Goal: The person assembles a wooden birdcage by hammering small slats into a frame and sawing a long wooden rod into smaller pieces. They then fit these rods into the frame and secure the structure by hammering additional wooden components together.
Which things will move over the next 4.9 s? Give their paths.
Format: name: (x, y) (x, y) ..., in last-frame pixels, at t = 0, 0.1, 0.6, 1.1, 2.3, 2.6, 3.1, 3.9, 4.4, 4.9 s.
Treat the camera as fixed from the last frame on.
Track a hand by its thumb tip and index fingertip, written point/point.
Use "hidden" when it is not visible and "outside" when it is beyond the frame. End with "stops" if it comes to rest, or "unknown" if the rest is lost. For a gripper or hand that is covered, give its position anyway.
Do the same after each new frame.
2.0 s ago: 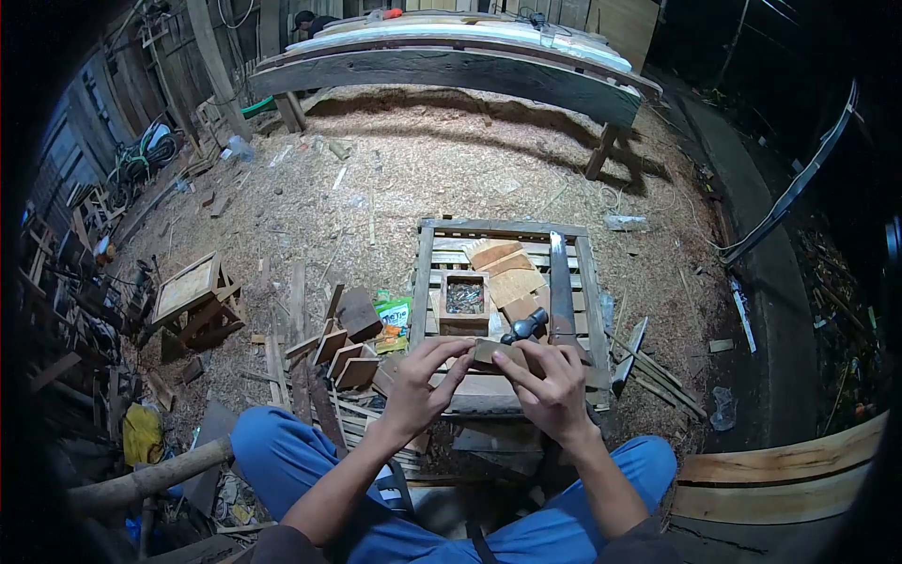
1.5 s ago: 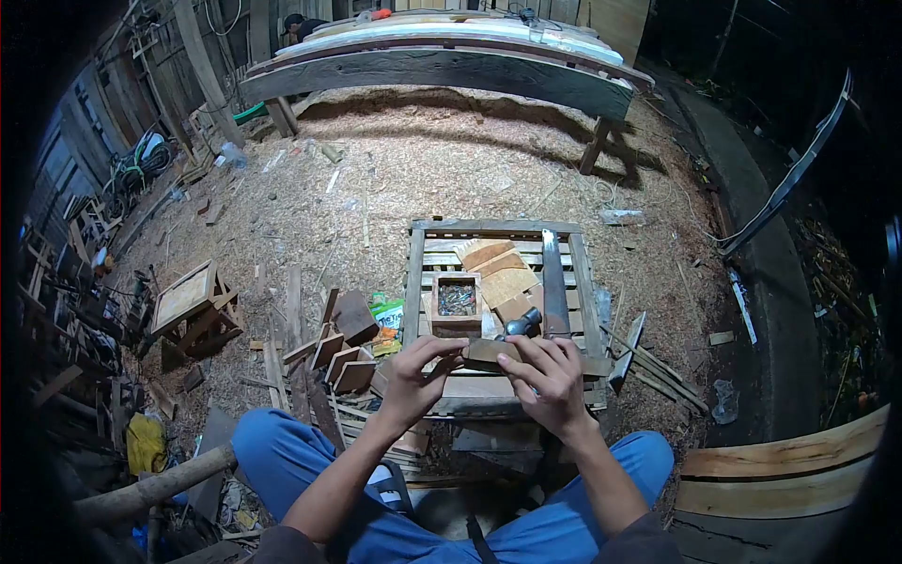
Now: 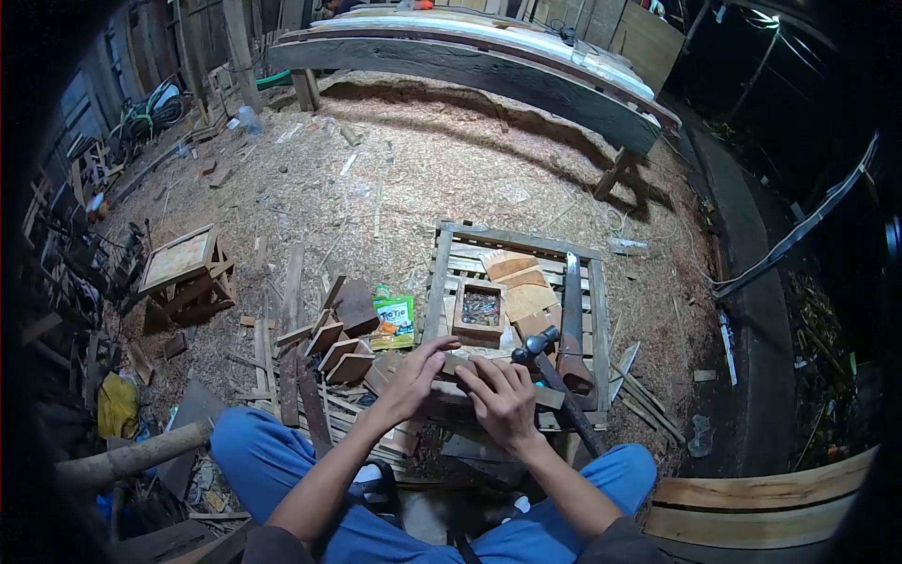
wooden panel with small slats: (454, 375) (453, 376) (472, 374) (485, 375) (461, 363) (463, 363) (470, 372) (473, 363) (469, 357) (458, 362)
left hand: (441, 350)/(452, 341) (438, 352)/(452, 344) (439, 358)/(442, 336) (453, 377)/(450, 336) (447, 353)/(439, 317) (444, 345)/(439, 309) (465, 350)/(460, 317) (510, 398)/(519, 367) (489, 397)/(508, 359) (485, 405)/(486, 372)
right hand: (471, 390)/(460, 366) (469, 391)/(459, 364) (493, 396)/(498, 360) (520, 402)/(529, 369) (466, 407)/(493, 375) (490, 408)/(505, 382) (491, 437)/(503, 402) (542, 414)/(552, 379) (532, 422)/(539, 389) (543, 396)/(547, 365)

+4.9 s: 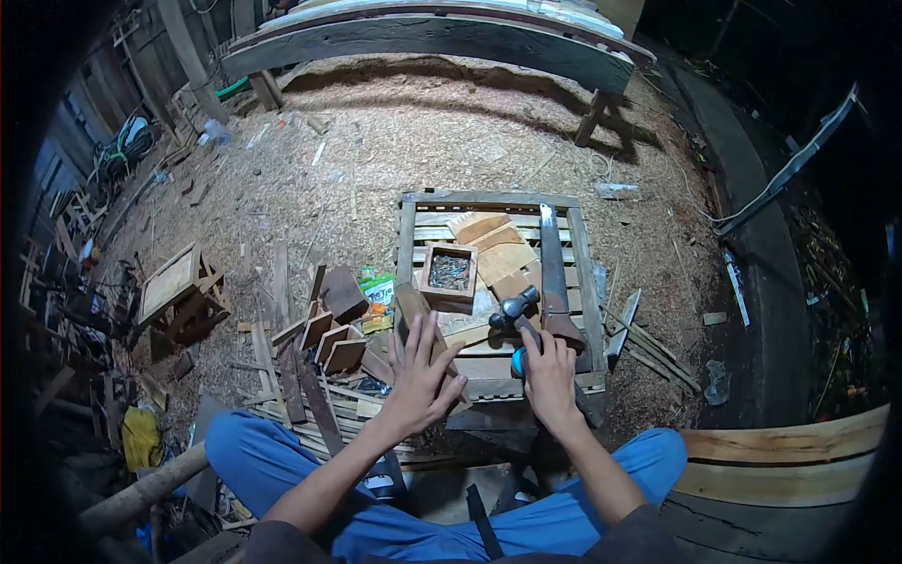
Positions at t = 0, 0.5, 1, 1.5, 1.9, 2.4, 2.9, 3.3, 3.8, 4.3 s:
wooden panel with small slats: (427, 338) (433, 335) (444, 341) (438, 345) (444, 333) (446, 336) (454, 338) (435, 328) (433, 319) (454, 331)
left hand: (461, 380)/(458, 345) (460, 367)/(445, 323) (457, 350)/(454, 324) (473, 354)/(473, 306) (484, 353)/(479, 304) (482, 357)/(480, 311) (434, 336)/(441, 303) (420, 340)/(414, 303) (416, 359)/(411, 323) (279, 505)/(263, 489)
right hand: (528, 363)/(527, 329) (512, 387)/(516, 358) (484, 406)/(477, 373) (487, 404)/(488, 366) (494, 392)/(500, 347) (491, 375)/(497, 341) (467, 302)/(469, 277) (426, 308)/(434, 296) (434, 319)/(439, 302) (287, 471)/(275, 451)

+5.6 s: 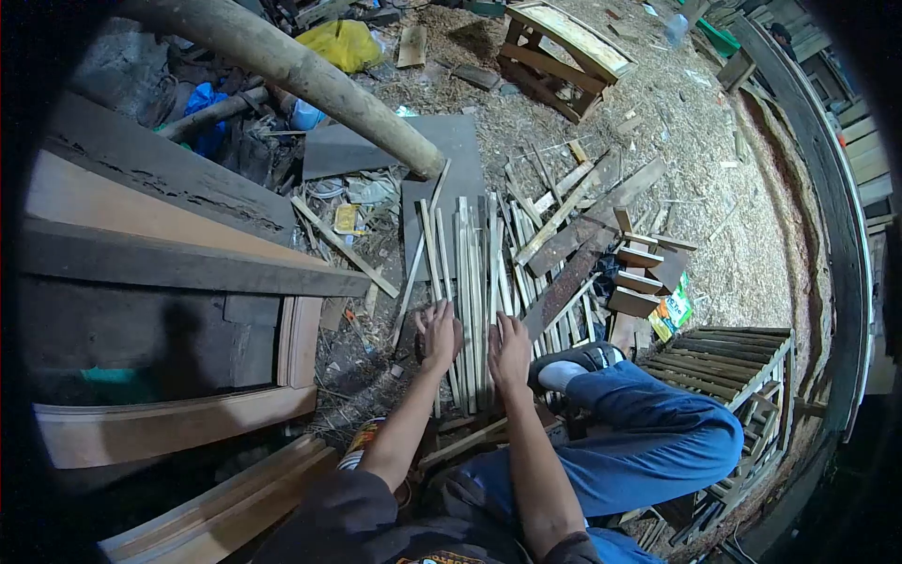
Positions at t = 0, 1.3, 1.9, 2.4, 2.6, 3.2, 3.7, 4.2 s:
long thin wooden rod: hidden (693, 320) (772, 487) (737, 509) (736, 505) (754, 500) (803, 460) (808, 418)
left hand: (453, 320)/(449, 301) (607, 329)/(622, 314) (766, 491)/(777, 495) (716, 512)/(731, 515) (719, 512)/(729, 512) (722, 511)/(730, 509) (784, 458)/(790, 452) (780, 424)/(792, 405)
right hand: (492, 326)/(500, 311) (689, 354)/(712, 327) (742, 528)/(750, 527) (698, 539)/(708, 533) (695, 534)/(707, 528) (715, 527)/(724, 524) (771, 488)/(774, 486) (782, 447)/(789, 445)

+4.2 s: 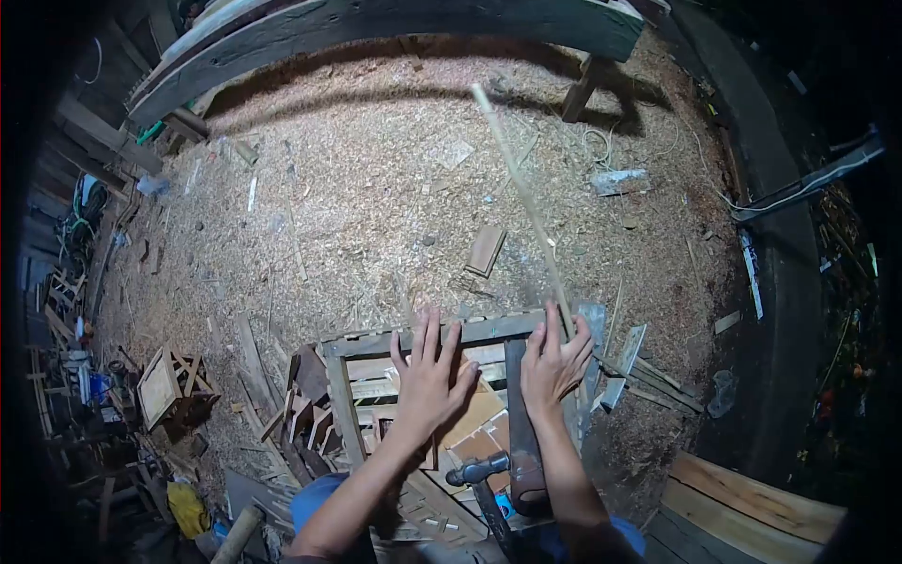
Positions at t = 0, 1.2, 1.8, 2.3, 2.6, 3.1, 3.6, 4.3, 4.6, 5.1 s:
long thin wooden rod: (533, 219) (477, 235) (434, 464) (394, 562) (443, 554) (468, 549) (457, 555) (480, 554) (495, 543) (503, 537)
left hand: (471, 366)/(454, 321) (473, 368)/(455, 325) (462, 522)/(459, 498) outside (416, 549)/(420, 550) (422, 542)/(435, 541) (397, 548)/(399, 547) (419, 550)/(413, 541) (418, 547)/(412, 540) (438, 546)/(445, 531)
right hand: (542, 328)/(552, 302) (531, 330)/(537, 313) (487, 504)/(487, 490) outside (501, 563)/(493, 563) (524, 550)/(518, 552) (507, 554)/(507, 554) (477, 554)/(474, 552) (492, 547)/(492, 541) (499, 539)/(494, 532)

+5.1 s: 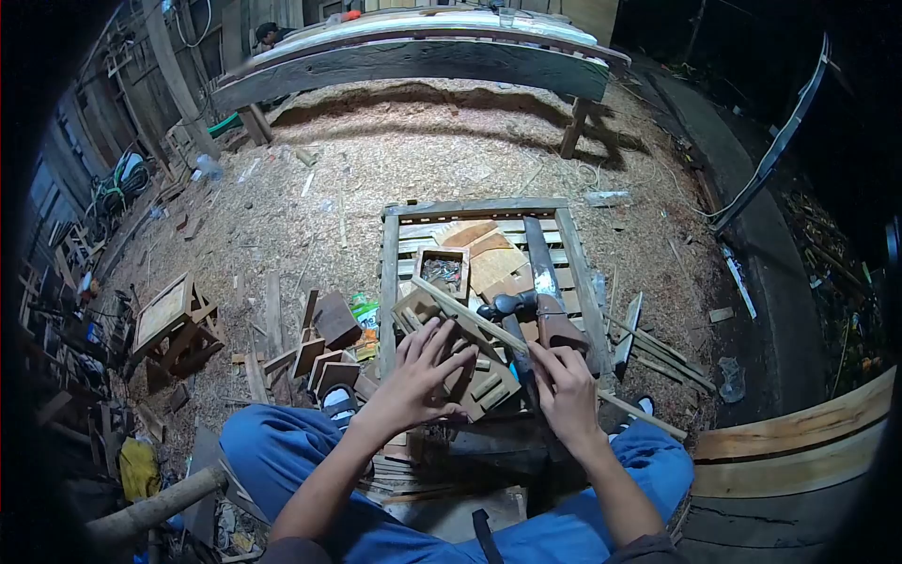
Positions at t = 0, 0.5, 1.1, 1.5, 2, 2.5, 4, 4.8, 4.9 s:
long thin wooden rod: (543, 355) (551, 343) (594, 329) (550, 344) (478, 344) (495, 370) (520, 365) stops
left hand: (460, 411)/(477, 350) (468, 369)/(477, 346) (475, 417)/(485, 406) (485, 406)/(495, 395) (458, 375)/(469, 337) (428, 350)/(436, 323) (447, 361)/(409, 360) (447, 362)/(419, 352) (457, 368)/(435, 355)
right hand: (537, 367)/(533, 341) (553, 358)/(537, 341) (582, 339)/(583, 325) (552, 350)/(578, 301) (492, 387)/(494, 346) (513, 390)/(499, 367) (524, 368)/(555, 376) (524, 371)/(538, 365) (516, 376)/(520, 364)

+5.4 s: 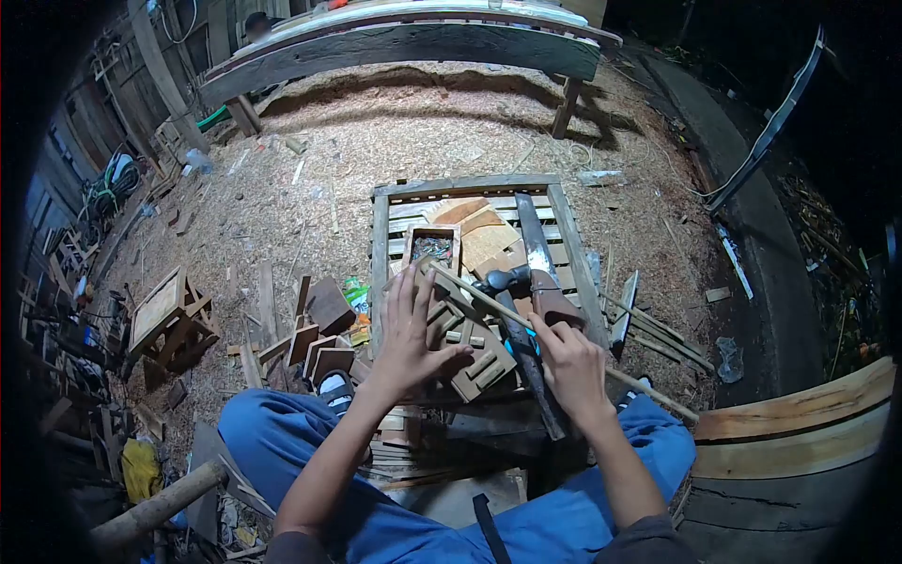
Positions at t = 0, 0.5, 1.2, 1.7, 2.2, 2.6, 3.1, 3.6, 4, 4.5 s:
wooden panel with small slats: (459, 336) (465, 354) (454, 360) (444, 346) (429, 355) (422, 354) stops
long thin wooden rod: (558, 338) (559, 345) (538, 345) (529, 341) (519, 347) (512, 348) (511, 353) stops
left hand: (467, 349)/(432, 269) (455, 339)/(408, 268) (439, 363)/(395, 298) (416, 346)/(369, 294) (391, 336)/(362, 310) (363, 331)/(360, 318) (357, 326)/(360, 312) (358, 323)/(361, 309) (358, 326)/(361, 316) (356, 318)/(364, 324)
right hand: (541, 345)/(534, 314) (533, 335)/(537, 319) (525, 349)/(526, 333) (517, 348)/(518, 332) (500, 356)/(496, 339) (495, 358)/(485, 338) (492, 357)/(482, 340) (492, 360)/(483, 340) stops

